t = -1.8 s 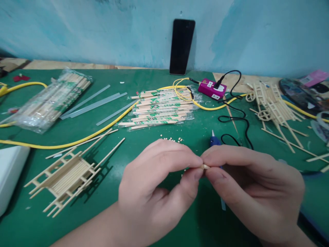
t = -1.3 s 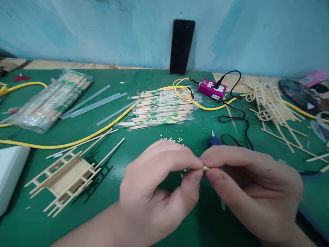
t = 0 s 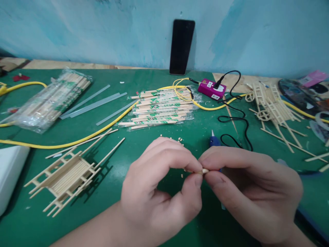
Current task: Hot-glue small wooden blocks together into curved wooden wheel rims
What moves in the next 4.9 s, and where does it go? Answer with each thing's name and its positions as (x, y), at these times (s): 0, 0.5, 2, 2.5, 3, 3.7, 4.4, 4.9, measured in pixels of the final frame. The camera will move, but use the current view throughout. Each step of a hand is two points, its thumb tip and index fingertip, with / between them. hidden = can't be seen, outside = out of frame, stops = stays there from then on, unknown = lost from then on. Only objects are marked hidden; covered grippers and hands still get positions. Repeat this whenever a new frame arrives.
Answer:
curved wooden wheel rim: (204, 171) (204, 164) (174, 155) (177, 156) (177, 153) (194, 167) (197, 169) (193, 161)
left hand: (198, 171)/(210, 177) (205, 166)/(212, 165) (184, 155)/(185, 159) (186, 156)/(187, 161) (187, 154)/(189, 158) (193, 168)/(199, 170) (198, 171)/(207, 171) (192, 170)/(190, 137)
right hand: (207, 170)/(204, 173) (206, 163)/(206, 165) unknown

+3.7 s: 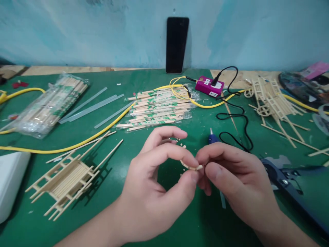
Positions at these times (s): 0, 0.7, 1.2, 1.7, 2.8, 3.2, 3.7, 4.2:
curved wooden wheel rim: (189, 167) (192, 169) (188, 162) (191, 149) (186, 160) (190, 161) (191, 163) (187, 160)
left hand: (189, 168)/(194, 170) (195, 171)/(202, 171) (188, 170)/(183, 138) (209, 172)/(200, 161) (209, 184)/(200, 173) (212, 192)/(202, 177) (215, 200)/(201, 178) (216, 198)/(200, 176)
right hand: (199, 162)/(196, 165) (201, 159)/(202, 174) (202, 159)/(202, 171) (203, 157)/(201, 162) (199, 165)/(196, 173) (202, 169)/(195, 178) (202, 171)/(196, 179) (198, 166)/(195, 178)

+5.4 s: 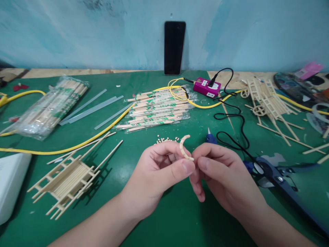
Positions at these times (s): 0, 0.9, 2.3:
curved wooden wheel rim: (182, 149) (184, 156) (180, 148)
left hand: (198, 163)/(193, 165) (209, 186)/(192, 165) (188, 140)/(177, 143)
right hand: (195, 158)/(195, 168) (193, 165)/(194, 165) unknown

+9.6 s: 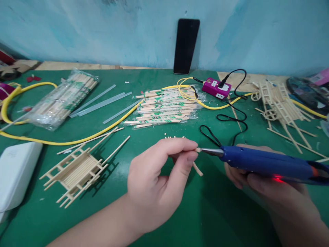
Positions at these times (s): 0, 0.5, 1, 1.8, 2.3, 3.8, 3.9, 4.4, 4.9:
curved wooden wheel rim: (196, 165) (196, 165) (181, 151) (158, 125) (176, 140) (201, 170) (201, 170) (204, 172) (206, 172)
blue hot glue gun: hidden hidden (254, 131) (220, 135) stops
left hand: (193, 153)/(200, 148) (193, 151)/(200, 148) (178, 140)/(181, 135) (157, 112)/(154, 114) (176, 129)/(174, 130) (202, 169)/(211, 172) (204, 169)/(212, 174) (207, 170)/(215, 174) (208, 171)/(215, 174)

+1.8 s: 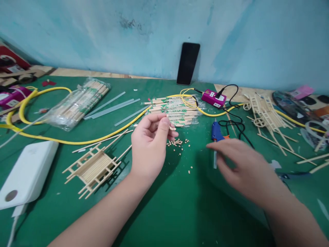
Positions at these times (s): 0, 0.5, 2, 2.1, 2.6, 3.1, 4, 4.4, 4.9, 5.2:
curved wooden wheel rim: (171, 127) (185, 138) (205, 162) (206, 162) (208, 163) (209, 163) (206, 162) (205, 162) (210, 162) (212, 161)
left hand: (171, 116)/(168, 118) (185, 130)/(184, 131) (205, 161)/(213, 162) (207, 161)/(214, 163) (210, 162)/(216, 164) (210, 163)/(216, 164) (208, 162)/(214, 161) (204, 161)/(213, 163) stops
right hand: (217, 154)/(205, 147) (194, 172)/(193, 180) (217, 157)/(221, 157) (217, 157)/(220, 156) (216, 158)/(216, 159) (215, 159)/(217, 159) (212, 164)/(219, 161) (212, 164)/(217, 163) stops

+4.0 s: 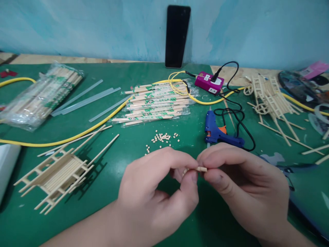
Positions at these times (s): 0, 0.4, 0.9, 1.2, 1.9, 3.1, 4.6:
curved wooden wheel rim: (189, 169) (188, 169) (194, 168) (197, 167) (193, 165) (198, 167) (198, 167)
left hand: (192, 168)/(198, 169) (187, 167)/(197, 172) (187, 169)/(199, 172) (187, 169)/(199, 174) (187, 165)/(200, 170) (183, 167)/(201, 175) (185, 165)/(203, 173)
right hand: (197, 170)/(205, 170) (198, 171)/(203, 171) (195, 168)/(200, 170) (196, 168)/(201, 171) (198, 166)/(200, 164) (199, 165)/(201, 171) (198, 167)/(200, 174)

